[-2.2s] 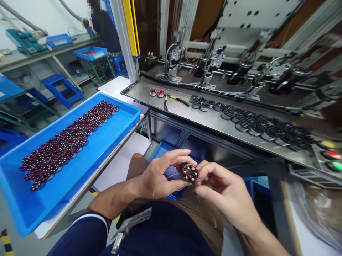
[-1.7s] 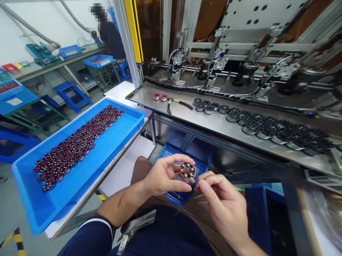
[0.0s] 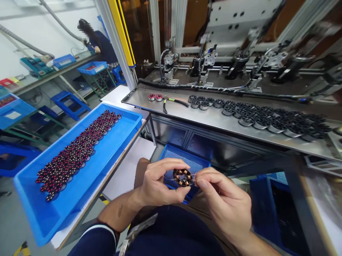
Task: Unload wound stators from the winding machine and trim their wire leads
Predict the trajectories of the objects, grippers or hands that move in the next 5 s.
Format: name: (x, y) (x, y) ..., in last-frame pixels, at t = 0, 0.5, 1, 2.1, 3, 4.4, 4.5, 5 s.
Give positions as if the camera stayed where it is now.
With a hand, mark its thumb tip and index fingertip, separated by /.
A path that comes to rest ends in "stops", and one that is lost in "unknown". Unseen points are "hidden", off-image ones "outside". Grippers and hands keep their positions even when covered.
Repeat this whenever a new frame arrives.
copper-wound stator: (183, 177) (183, 175) (186, 179) (193, 181) (192, 176) (193, 182) (193, 182) (191, 185)
left hand: (188, 184)/(188, 167) (188, 184)/(188, 165) (196, 195)/(196, 171) (205, 197)/(193, 171) (181, 184)/(192, 171) (200, 202)/(192, 172) (199, 201)/(192, 172) (189, 204)/(191, 176)
right hand: (199, 176)/(198, 185) (196, 179)/(193, 185) (193, 192)/(194, 177) (206, 183)/(200, 187) (207, 175)/(204, 184) (193, 175)/(195, 189) (193, 174)/(195, 187) (203, 180)/(199, 187)

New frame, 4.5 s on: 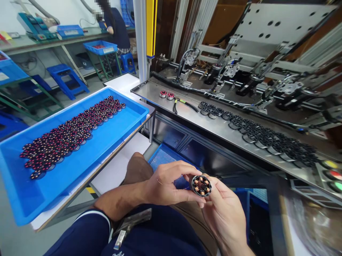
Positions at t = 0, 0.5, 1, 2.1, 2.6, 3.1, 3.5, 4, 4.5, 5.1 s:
copper-wound stator: (201, 186) (201, 189) (203, 186) (201, 181) (203, 182) (206, 180) (205, 177) (199, 167) (206, 178) (202, 178)
left hand: (205, 205)/(201, 176) (199, 206)/(202, 180) (205, 195)/(203, 177) (195, 179)/(196, 164) (198, 185)/(195, 162) (210, 202)/(203, 167) (210, 191)/(204, 170) (200, 180)/(196, 162) (204, 192)/(201, 157) (205, 192)/(209, 168)
right hand: (204, 178)/(201, 190) (214, 186)/(209, 191) (216, 195)/(229, 176) (222, 179)/(218, 188) (226, 178)/(222, 190) (231, 177)/(227, 190) (231, 178)/(226, 190) (207, 179)/(197, 190) (201, 181)/(204, 169) (214, 184)/(217, 190)

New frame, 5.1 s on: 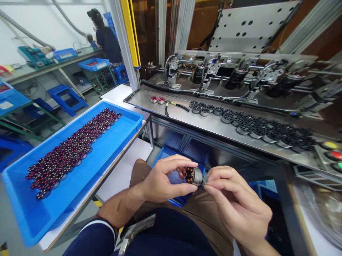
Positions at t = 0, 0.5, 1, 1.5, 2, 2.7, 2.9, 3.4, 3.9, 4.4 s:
copper-wound stator: (193, 176) (192, 177) (187, 185) (175, 176) (146, 152) (148, 155) (156, 158) (186, 167) (183, 167) (181, 167)
green and black wire cutters: (172, 106) (172, 106) (172, 106) (172, 106) (169, 107) (186, 107) (193, 163) (201, 197) (197, 195) (199, 196)
left hand: (198, 191)/(199, 166) (194, 181)/(201, 170) (187, 189)/(198, 179) (176, 181)/(183, 171) (150, 159)/(147, 145) (154, 164)/(151, 147) (161, 168)/(159, 149) (192, 178)/(188, 158) (189, 176)/(187, 158) (184, 172)/(184, 159)
right hand: (205, 181)/(206, 187) (222, 185)/(218, 180) (208, 174)/(205, 182) (191, 183)/(181, 184) (161, 110)/(170, 98) (186, 102)/(179, 110) (193, 161)/(184, 155) (198, 212)/(196, 187) (194, 206)/(192, 183) (196, 204)/(194, 183)

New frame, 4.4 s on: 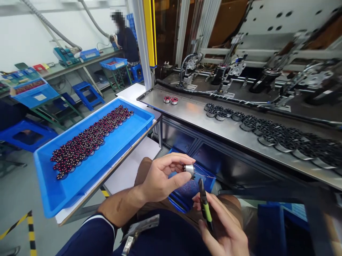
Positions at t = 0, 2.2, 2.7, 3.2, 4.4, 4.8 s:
copper-wound stator: (189, 171) (192, 174) (189, 175) (188, 175) (178, 163) (167, 167)
green and black wire cutters: (205, 205) hidden hidden hidden (207, 185) (200, 132)
left hand: (192, 177)/(193, 163) (193, 184)/(200, 172) (189, 181)/(193, 167) (187, 180)/(193, 165) (170, 165)/(178, 149) (165, 179)/(166, 152)

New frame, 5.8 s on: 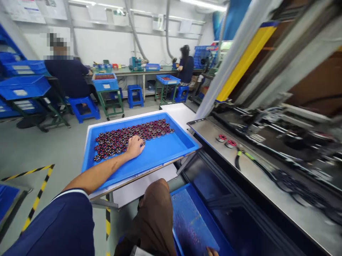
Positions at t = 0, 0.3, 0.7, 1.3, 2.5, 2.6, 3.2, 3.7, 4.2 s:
red-wound stator: (222, 138) (222, 138) (223, 136) (246, 176) outside outside outside outside outside
left hand: (145, 145)/(144, 142) (181, 134)/(180, 129) (236, 136)/(233, 132) (263, 195)/(254, 159) unknown

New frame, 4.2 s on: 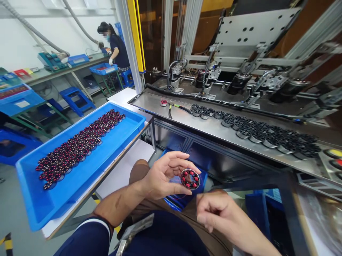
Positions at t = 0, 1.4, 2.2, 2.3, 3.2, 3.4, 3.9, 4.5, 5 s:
red-wound stator: (190, 179) (190, 184) (187, 180) (186, 177) (185, 178) (185, 179) (184, 179) (188, 182) (193, 188)
left hand: (192, 197)/(188, 158) (200, 196)/(199, 174) (197, 191)/(194, 169) (196, 190)/(191, 167) (190, 185)/(195, 169) (191, 185)/(194, 169) (188, 188)/(193, 170) (194, 197)/(196, 173) (200, 209)/(204, 189)
right hand: (196, 213)/(206, 222) (201, 187)/(200, 187) (203, 175)/(202, 175) (203, 180)/(203, 172) (195, 183)/(196, 182) (198, 178)/(197, 190) (198, 184)/(196, 181) (199, 191)/(203, 185) (197, 198)/(192, 202)

